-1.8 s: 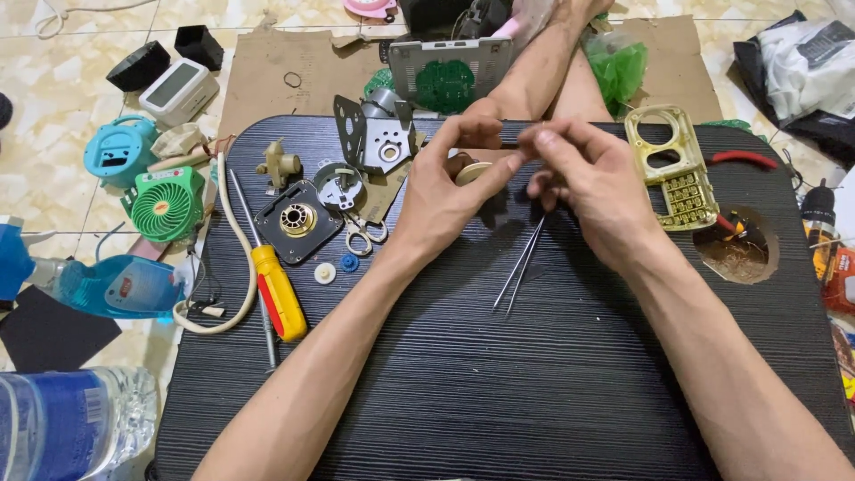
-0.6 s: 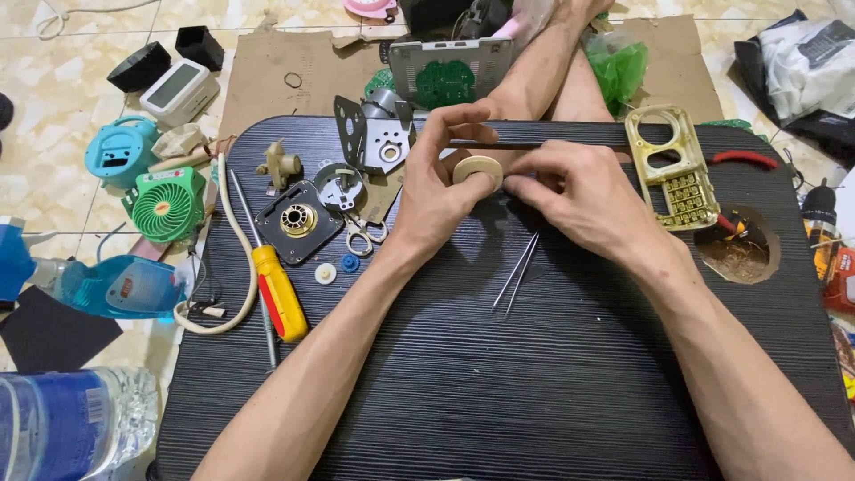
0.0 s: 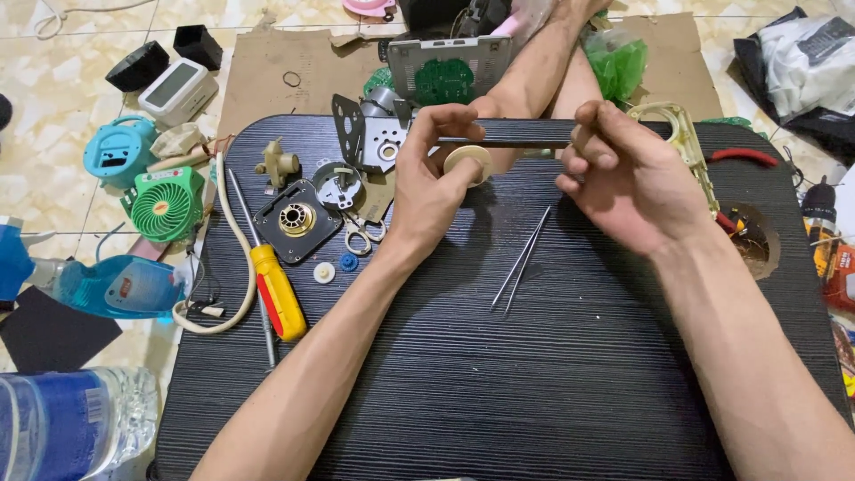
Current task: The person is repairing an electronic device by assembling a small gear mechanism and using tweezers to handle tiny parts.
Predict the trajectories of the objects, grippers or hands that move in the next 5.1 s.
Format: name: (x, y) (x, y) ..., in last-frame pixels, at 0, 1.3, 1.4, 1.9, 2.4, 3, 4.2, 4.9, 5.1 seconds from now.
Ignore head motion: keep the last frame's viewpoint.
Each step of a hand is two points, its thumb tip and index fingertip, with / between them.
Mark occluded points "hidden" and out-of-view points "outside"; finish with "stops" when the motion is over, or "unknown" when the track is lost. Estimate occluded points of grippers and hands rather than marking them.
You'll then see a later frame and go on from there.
left hand: (474, 166)/(472, 118) (478, 155)/(468, 111) (473, 151)/(461, 111) (484, 157)/(475, 115) (490, 168)/(482, 121) (495, 172)/(489, 125) (496, 172)/(492, 126) (498, 167)/(494, 132) (491, 166)/(492, 133)
right hand: (609, 100)/(584, 113) (515, 162)/(520, 162) (524, 171)/(532, 176) (605, 95)/(565, 99) (537, 159)/(546, 147) (633, 89)/(621, 96) (589, 92)/(556, 116) (629, 82)/(611, 108) (632, 89)/(627, 121)

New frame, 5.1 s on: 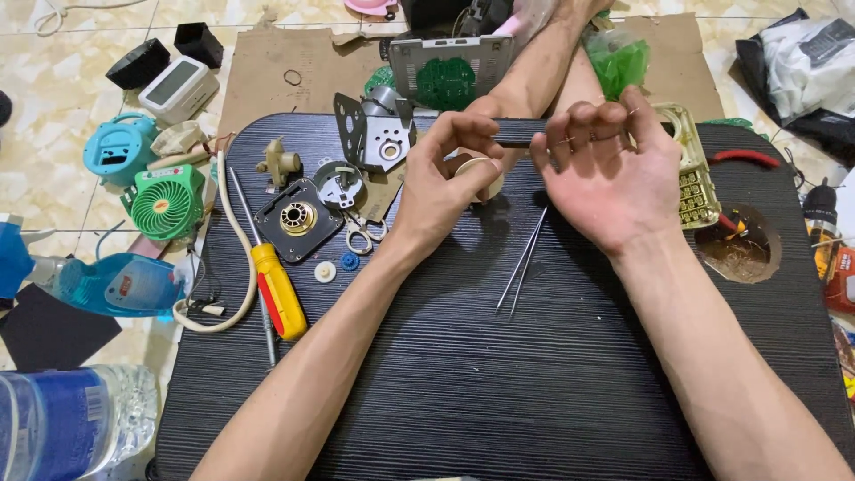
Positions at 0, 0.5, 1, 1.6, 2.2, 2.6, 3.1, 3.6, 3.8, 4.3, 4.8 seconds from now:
right hand: (634, 88)/(629, 120) (521, 162)/(527, 149) (534, 192)/(528, 174) (591, 98)/(568, 123) (537, 149)/(536, 147) (545, 127)/(544, 139) (576, 103)/(570, 136) (516, 142)/(522, 146) (574, 98)/(547, 112) (628, 75)/(604, 71) (535, 157)/(536, 154)

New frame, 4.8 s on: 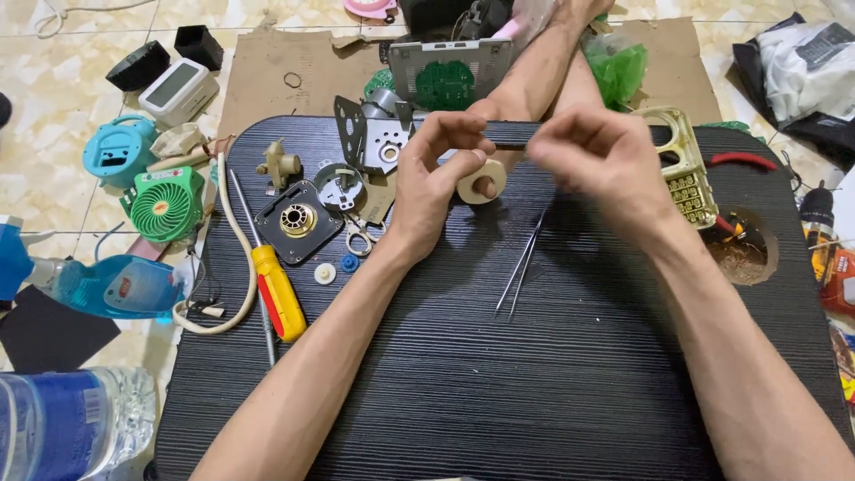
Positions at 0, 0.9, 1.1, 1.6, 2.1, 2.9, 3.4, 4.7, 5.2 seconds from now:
right hand: (533, 157)/(534, 153) (577, 107)/(557, 126) (519, 188)/(517, 166) (584, 92)/(562, 97) (516, 188)/(519, 175) (581, 93)/(566, 115) (514, 176)/(515, 160) (605, 91)/(572, 102) (591, 84)/(552, 92)

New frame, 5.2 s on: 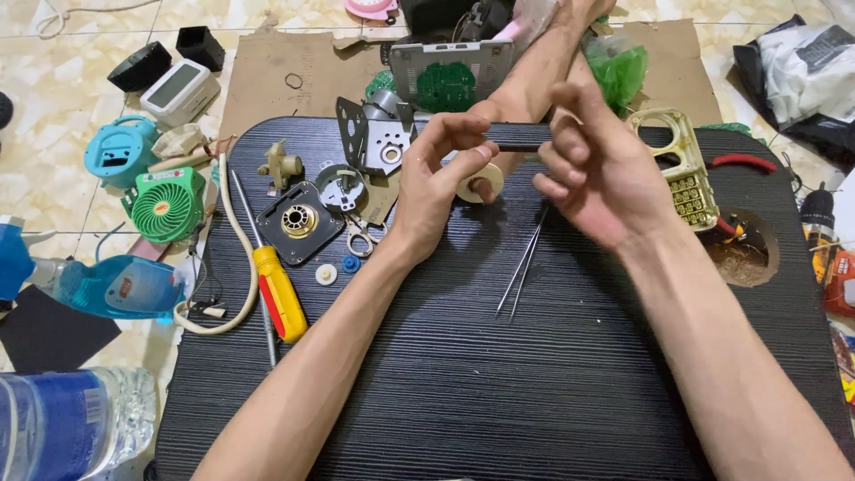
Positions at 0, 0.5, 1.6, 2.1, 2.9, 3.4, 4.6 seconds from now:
left hand: (485, 152)/(488, 127) (484, 145)/(483, 119) (483, 152)/(485, 126) (484, 152)/(485, 126) (487, 145)/(483, 119) (451, 120)/(477, 116) (466, 130)/(478, 118)
right hand: (593, 85)/(554, 92) (526, 138)/(546, 167) (558, 111)/(544, 133) (573, 99)/(552, 141) (618, 97)/(584, 99) (508, 178)/(519, 172) (594, 97)/(544, 114)

